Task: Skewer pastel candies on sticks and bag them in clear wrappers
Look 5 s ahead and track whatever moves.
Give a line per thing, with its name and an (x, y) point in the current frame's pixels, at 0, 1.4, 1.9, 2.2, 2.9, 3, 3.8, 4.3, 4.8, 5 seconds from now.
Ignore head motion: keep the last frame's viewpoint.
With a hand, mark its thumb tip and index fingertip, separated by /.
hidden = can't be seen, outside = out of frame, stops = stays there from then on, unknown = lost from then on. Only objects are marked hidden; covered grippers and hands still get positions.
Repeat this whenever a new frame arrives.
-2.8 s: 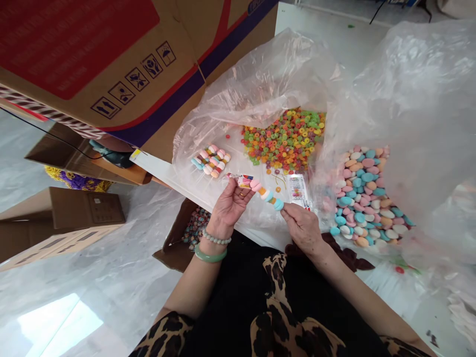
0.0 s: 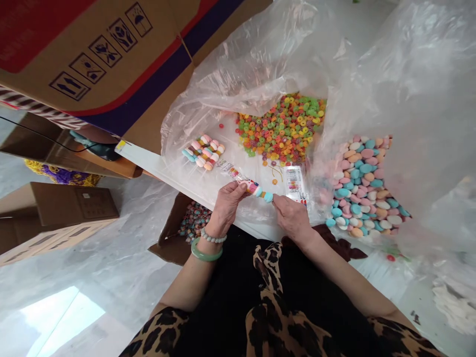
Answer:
candy skewer with pink tip and blue base: (257, 190) (251, 186) (247, 188) (250, 186) stops
clear printed wrapper: (238, 177) (237, 177) (233, 176) (237, 176) (242, 171) (244, 170) (235, 166) (233, 171) (232, 168) (230, 171)
left hand: (247, 184)/(248, 185) (252, 183)/(257, 188) (231, 169)/(237, 168) (242, 174)/(246, 176) (250, 181)/(250, 187) (251, 183)/(251, 187) (241, 176)/(240, 180) (245, 176)/(246, 175) (242, 172)/(249, 177) (240, 173)/(242, 180)
right hand: (275, 204)/(270, 207) (267, 197)/(264, 203) (261, 202)/(259, 206) (262, 202)/(260, 205) (262, 199)/(260, 202) (263, 199)/(260, 202) (264, 197)/(262, 200) (265, 198)/(262, 202) (262, 194)/(261, 202) (262, 195)/(267, 206)

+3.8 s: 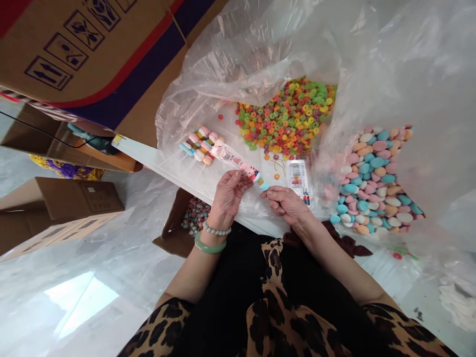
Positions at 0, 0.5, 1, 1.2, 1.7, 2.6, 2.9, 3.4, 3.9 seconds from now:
candy skewer with pink tip and blue base: (255, 178) (255, 179) (254, 177) (253, 180) (249, 181) (258, 187) (251, 181) (246, 180) (245, 173)
clear printed wrapper: (235, 161) (233, 166) (232, 162) (229, 166) (232, 166) (241, 166) (234, 164) (227, 166) (229, 156)
left hand: (241, 171)/(240, 175) (245, 171)/(247, 170) (242, 167)/(249, 173) (240, 169)/(243, 175) (244, 169)/(246, 166) (263, 177)/(261, 173) (254, 172)/(254, 170) (238, 167)/(248, 173) (237, 166)/(241, 165)
right hand: (266, 193)/(263, 197) (266, 194)/(263, 198) (263, 190)/(263, 198) (263, 191)/(268, 202) (262, 186)/(261, 191) (258, 182)/(261, 190) (263, 186)/(263, 187) (264, 196)/(264, 198) (262, 194)/(262, 196)

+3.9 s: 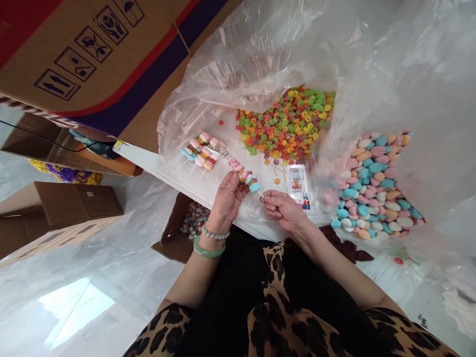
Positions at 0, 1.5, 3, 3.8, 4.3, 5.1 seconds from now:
clear printed wrapper: (231, 162) (234, 166) (228, 166) (230, 181) (236, 174) (236, 176)
left hand: (239, 172)/(242, 170) (242, 170)/(246, 168) (240, 183)/(242, 188) (252, 195)/(251, 201) (253, 193)/(250, 198) (240, 175)/(247, 173)
right hand: (264, 199)/(264, 201) (266, 200)/(267, 202) (262, 200)/(263, 203) (260, 195)/(259, 200) (256, 194)/(261, 204) (253, 194)/(258, 204)

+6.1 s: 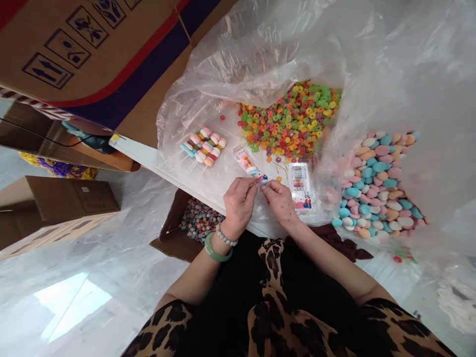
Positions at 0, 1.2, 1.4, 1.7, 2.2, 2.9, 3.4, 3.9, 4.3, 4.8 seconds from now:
candy skewer with pink tip and blue base: (252, 170) (241, 178) (241, 173) (238, 174) (239, 173) (249, 183) (264, 210) (273, 235) (259, 239) (261, 237)
clear printed wrapper: (250, 166) (239, 177) (239, 172) (238, 174) (239, 173) (249, 183) (264, 210) (273, 235) (259, 239) (260, 235)
left hand: (254, 185)/(255, 183) (256, 193)/(257, 199) (257, 192)/(257, 197) (249, 190)/(250, 194) (251, 184)/(254, 187) (279, 215)/(272, 210) (290, 234)/(276, 239) (292, 262)/(289, 250) (286, 250)/(277, 244) (285, 254)/(283, 234)
right hand: (261, 186)/(266, 197) (261, 189)/(266, 200) (261, 189)/(267, 198) (262, 194)/(262, 200) (263, 195)/(263, 199) (279, 211)/(270, 208) (287, 235)/(279, 234) (292, 258)/(281, 253) (282, 258)/(277, 259) (282, 253)/(277, 256)

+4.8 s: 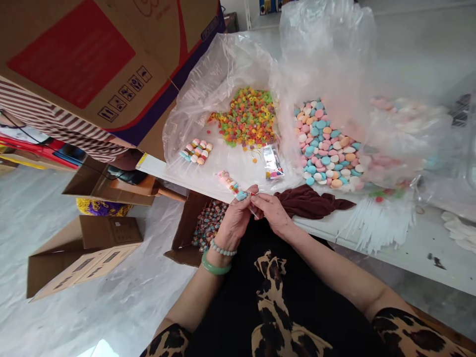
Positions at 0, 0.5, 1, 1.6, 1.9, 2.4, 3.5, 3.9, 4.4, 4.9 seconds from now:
candy skewer with pink tip and blue base: (234, 187) (237, 187) (227, 185) (238, 190) (251, 185) (224, 173) (250, 171) (245, 172) (257, 200) (232, 171)
clear printed wrapper: (232, 185) (237, 187) (226, 185) (235, 187) (251, 181) (224, 171) (250, 168) (245, 169) (261, 199) (231, 169)
gold twist tie: hidden hidden hidden hidden hidden (256, 147) (246, 188) (247, 188) (241, 206) (232, 180)
left hand: (253, 195)/(256, 189) (251, 199)/(257, 190) (248, 191)/(248, 189) (253, 199)/(257, 198) (254, 197)/(257, 207) (223, 187)/(223, 194) (246, 186)/(248, 194) (246, 186)/(246, 195) (243, 203)/(245, 209) (231, 187)/(231, 190)
right hand: (251, 196)/(253, 207) (250, 206)/(252, 209) (248, 203)/(242, 195) (254, 198)/(255, 200) (248, 188)/(250, 185) (261, 154)/(258, 156) (250, 186)/(251, 191) (251, 189)/(248, 193) (243, 209)/(239, 206) (233, 183)/(234, 191)

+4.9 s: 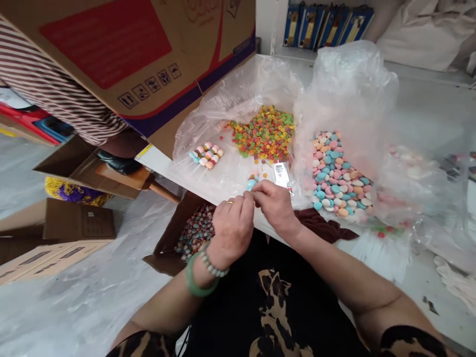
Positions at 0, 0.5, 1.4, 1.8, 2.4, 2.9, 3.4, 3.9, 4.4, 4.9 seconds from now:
candy skewer with pink tip and blue base: (251, 184) (243, 220) hidden hidden hidden hidden hidden hidden hidden hidden
clear printed wrapper: (251, 182) (245, 219) hidden hidden hidden hidden hidden hidden hidden hidden
clear printed wrapper: (282, 176) (282, 176) (284, 178) (286, 182) (206, 191) (182, 193) (201, 182) (230, 185) (228, 151) (233, 153)
candy skewer with white tip and pink base: hidden hidden (214, 158) (214, 158) (214, 158) (218, 156) (239, 173) (263, 175) (257, 175) (258, 174)
gold twist tie: (250, 193) (248, 220) hidden hidden hidden hidden hidden hidden hidden hidden
left hand: (249, 201)/(248, 203) (244, 227)/(250, 230) (255, 212)/(258, 213) (271, 194)/(269, 190) (214, 189)/(215, 192) (190, 193)/(189, 193) (211, 180)/(213, 184) (231, 181)/(229, 175) (225, 152)/(224, 151) (224, 147)/(226, 152)
right hand: (251, 196)/(250, 205) (247, 217)/(249, 225) (296, 181)/(292, 182) (291, 184)/(292, 186) (216, 189)/(227, 197) (217, 173)/(217, 173) (252, 177)/(256, 180) (276, 192)/(279, 195) (267, 188)/(270, 192) (269, 188)/(271, 193)

